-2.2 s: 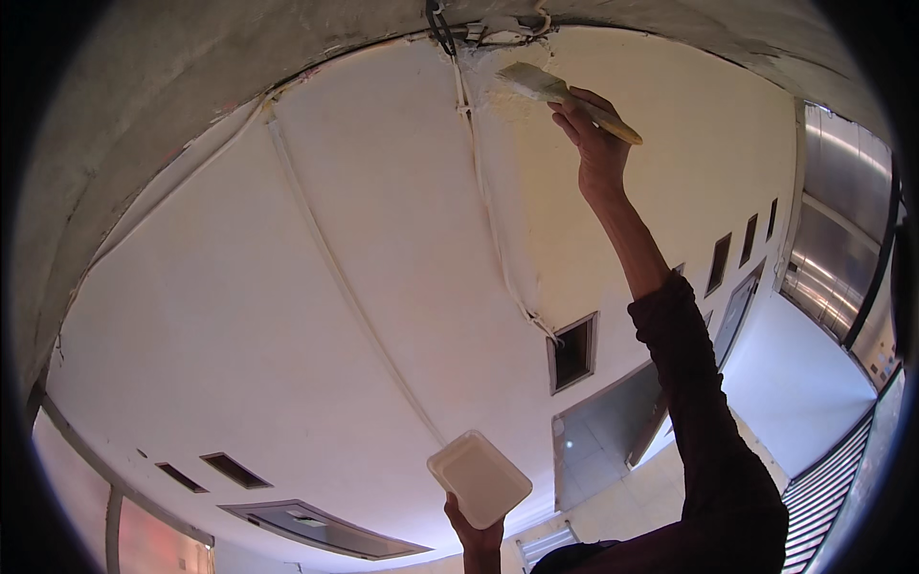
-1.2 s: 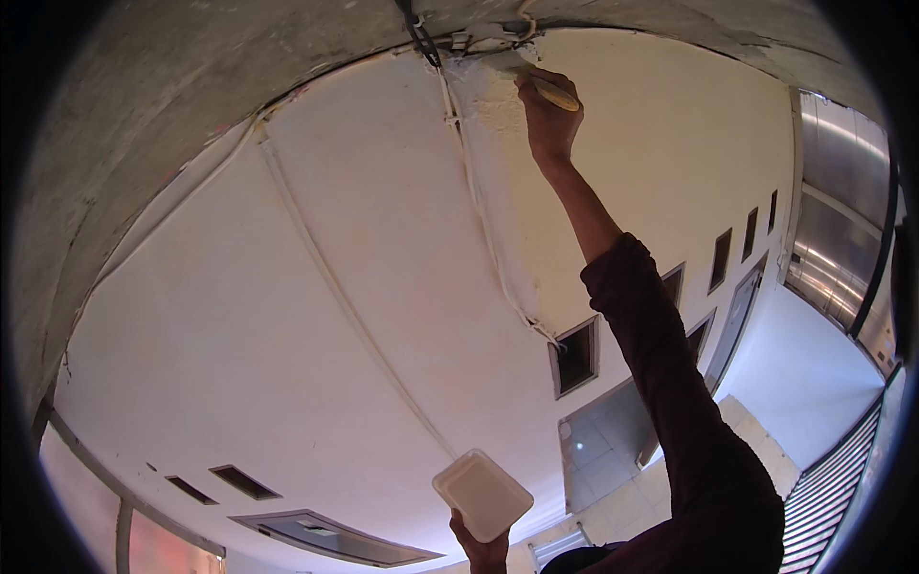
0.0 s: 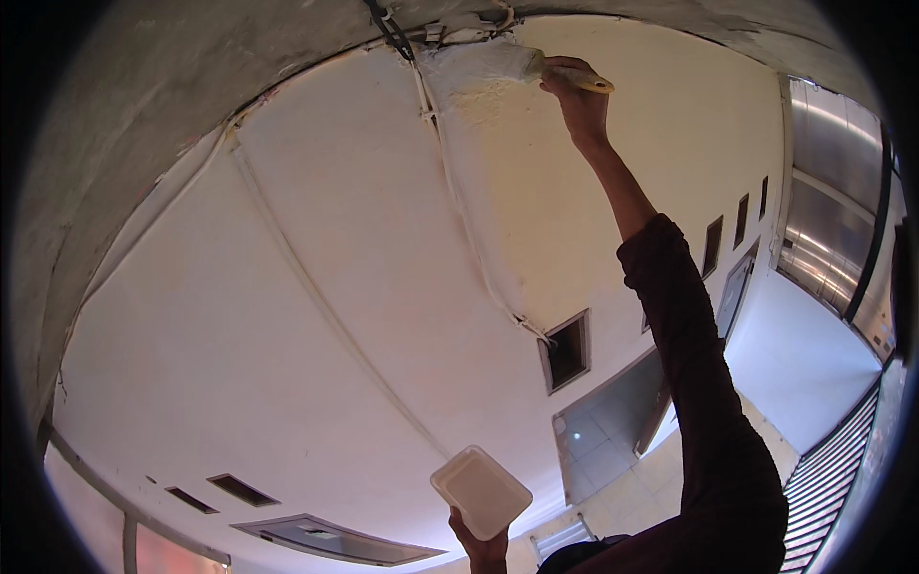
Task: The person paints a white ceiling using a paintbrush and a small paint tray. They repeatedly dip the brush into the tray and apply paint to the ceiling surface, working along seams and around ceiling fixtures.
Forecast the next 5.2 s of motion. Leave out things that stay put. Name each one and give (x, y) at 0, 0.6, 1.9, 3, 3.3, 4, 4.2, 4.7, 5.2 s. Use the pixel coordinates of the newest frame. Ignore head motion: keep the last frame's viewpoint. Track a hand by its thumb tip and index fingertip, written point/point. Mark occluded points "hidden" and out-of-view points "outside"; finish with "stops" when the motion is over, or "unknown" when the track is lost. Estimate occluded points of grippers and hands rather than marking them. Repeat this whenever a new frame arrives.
paintbrush with yellow handle: (553, 69) (467, 114) (510, 90) (478, 90) (506, 119) (581, 64) (560, 97) (574, 42) (576, 52)
right hand: (546, 76)/(548, 66) (469, 114)/(465, 107) (509, 96)/(508, 88) (481, 103)/(473, 94) (518, 130)/(508, 119) (579, 63)/(580, 61) (554, 97)/(555, 94) (569, 38)/(572, 39) (577, 48)/(580, 53)

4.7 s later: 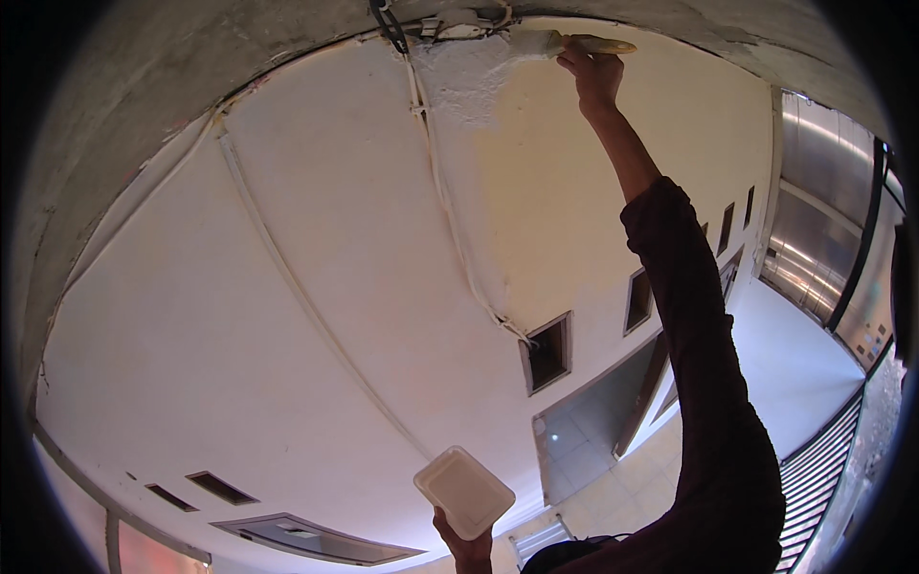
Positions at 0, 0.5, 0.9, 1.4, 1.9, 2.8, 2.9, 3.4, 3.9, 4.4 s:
paintbrush with yellow handle: (570, 44) (571, 55) (571, 52) (559, 75) (513, 91) (463, 37) (466, 37) (483, 56) (412, 82) (420, 142)
right hand: (565, 40)/(568, 41) (572, 51)/(575, 55) (565, 44)/(571, 48) (557, 71)/(562, 72) (504, 92)/(510, 86) (447, 44)/(446, 31) (453, 47)/(452, 33) (482, 58)/(481, 52) (417, 90)/(400, 73) (421, 145)/(403, 133)

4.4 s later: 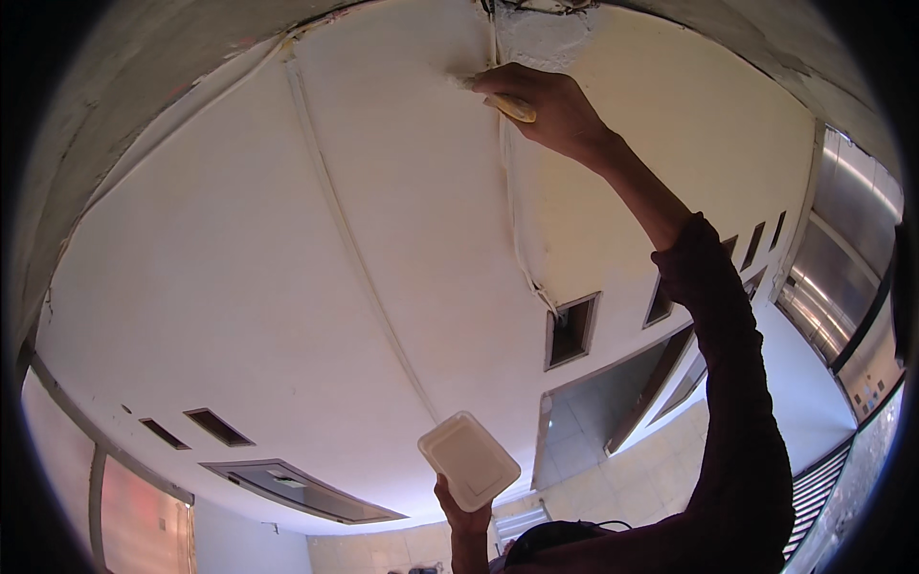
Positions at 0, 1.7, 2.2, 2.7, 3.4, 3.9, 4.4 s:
paintbrush with yellow handle: (495, 96) (574, 64) (572, 205) (574, 112) (571, 154) (561, 142) (567, 282)
left hand: (434, 474)/(457, 452) (440, 473)/(461, 449) (446, 473)/(463, 450) (442, 470)/(465, 451) (471, 475)/(469, 452) (450, 474)/(464, 453) (440, 475)/(460, 455)
right hand: (495, 99)/(481, 84) (571, 72)/(565, 60) (574, 209)/(568, 203) (574, 120)/(566, 109) (568, 167)/(565, 158) (566, 157)/(557, 145) (572, 285)/(569, 280)

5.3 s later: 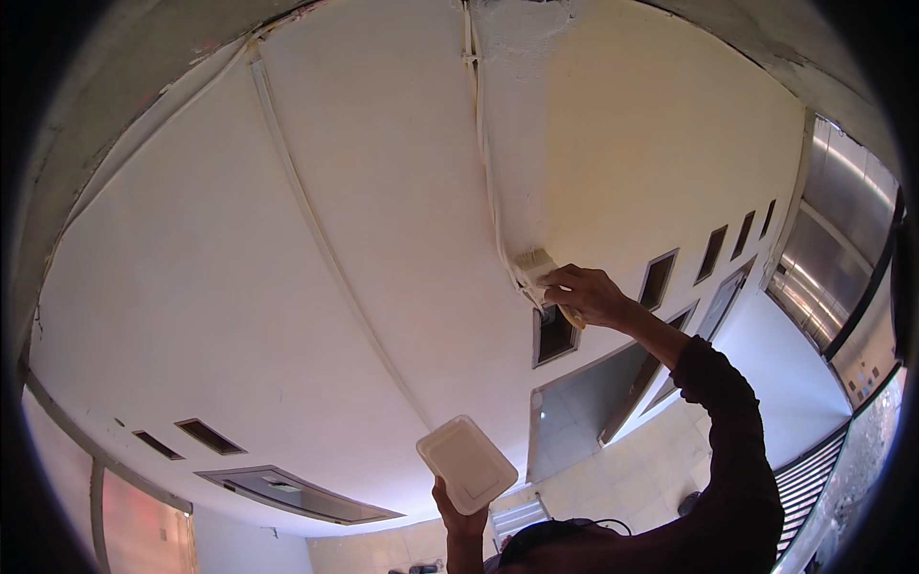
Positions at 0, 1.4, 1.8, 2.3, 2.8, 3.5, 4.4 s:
paintbrush with yellow handle: (551, 286) (553, 234) (591, 183) (564, 466) (563, 475) (561, 445) (573, 348)
small white rectangular paint tray: (467, 465) (468, 466) (466, 459) (468, 482) (471, 508) (467, 517) (449, 510)
left hand: (458, 475)/(457, 458) (434, 479)/(454, 457) (429, 472)/(454, 451) (438, 494)/(460, 476) (441, 519)/(467, 504) (436, 530)/(460, 514) (422, 522)/(443, 509)
right hand: (560, 298)/(553, 293) (555, 241)/(549, 236) (589, 190)/(589, 172) (576, 461)/(569, 465) (574, 472)/(567, 469) (557, 430)/(554, 429) (577, 360)/(572, 348)

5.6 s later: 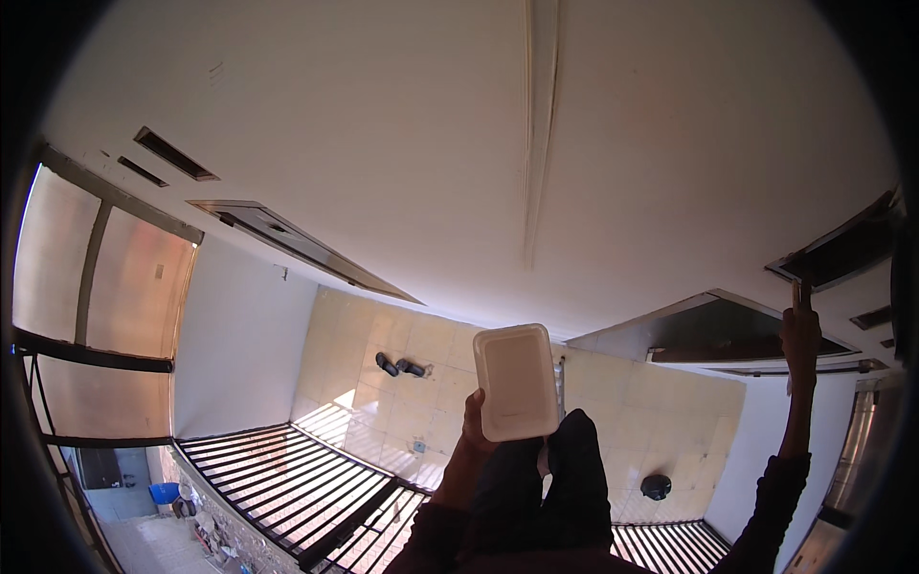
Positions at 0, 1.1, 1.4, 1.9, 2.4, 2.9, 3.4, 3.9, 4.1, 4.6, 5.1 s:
paintbrush with yellow handle: (797, 291) (806, 277) (804, 276) (811, 256) (807, 240) (799, 217) (793, 216) (796, 233) (799, 236) (639, 376) (472, 406)
small white rectangular paint tray: (515, 382) (540, 374) (536, 376) (528, 385) (514, 399) (500, 415) (488, 410) (465, 418) (460, 417) (450, 415) (448, 418)
left hand: (471, 388)/(508, 376) (507, 376)/(539, 365) (504, 377)/(535, 365) (499, 389)/(529, 376) (489, 402)/(514, 388) (475, 419)/(497, 403) (464, 414)/(483, 401) (440, 424)/(459, 410) (433, 425)/(452, 408) (425, 426)/(441, 406) (424, 430)/(440, 406)
right hand: (790, 314)/(794, 284) (798, 292)/(814, 252) (794, 291)/(814, 251) (799, 276)/(808, 241) (800, 260)/(803, 224) (797, 238)/(794, 221) (793, 235)/(796, 218) (792, 254)/(797, 216) (788, 262)/(800, 225) (661, 355)/(650, 354) (481, 404)/(475, 394)

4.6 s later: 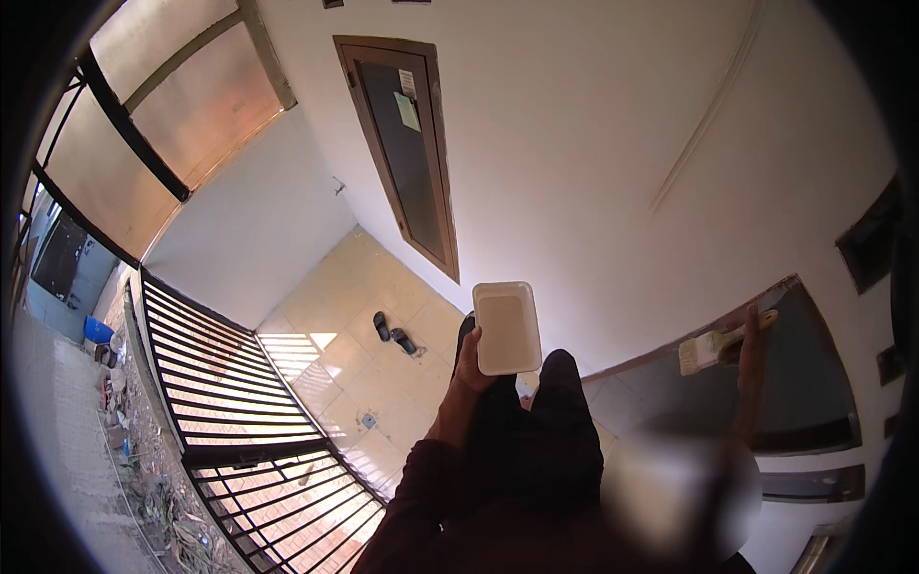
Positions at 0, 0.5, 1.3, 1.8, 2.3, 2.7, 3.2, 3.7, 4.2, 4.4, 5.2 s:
paintbrush with yellow handle: (725, 342) (569, 296) (521, 302) (552, 316) (596, 240) (654, 119) (669, 38) (656, 87) (636, 117) (609, 165) (610, 133)
right hand: (757, 309)/(736, 326) (589, 288)/(575, 287) (515, 307)/(521, 299) (561, 308)/(556, 312) (604, 240)/(599, 234) (641, 121)/(643, 114) (662, 48)/(663, 36) (654, 90)/(657, 77) (639, 126)/(633, 119) (612, 170)/(608, 166) (610, 143)/(608, 138)

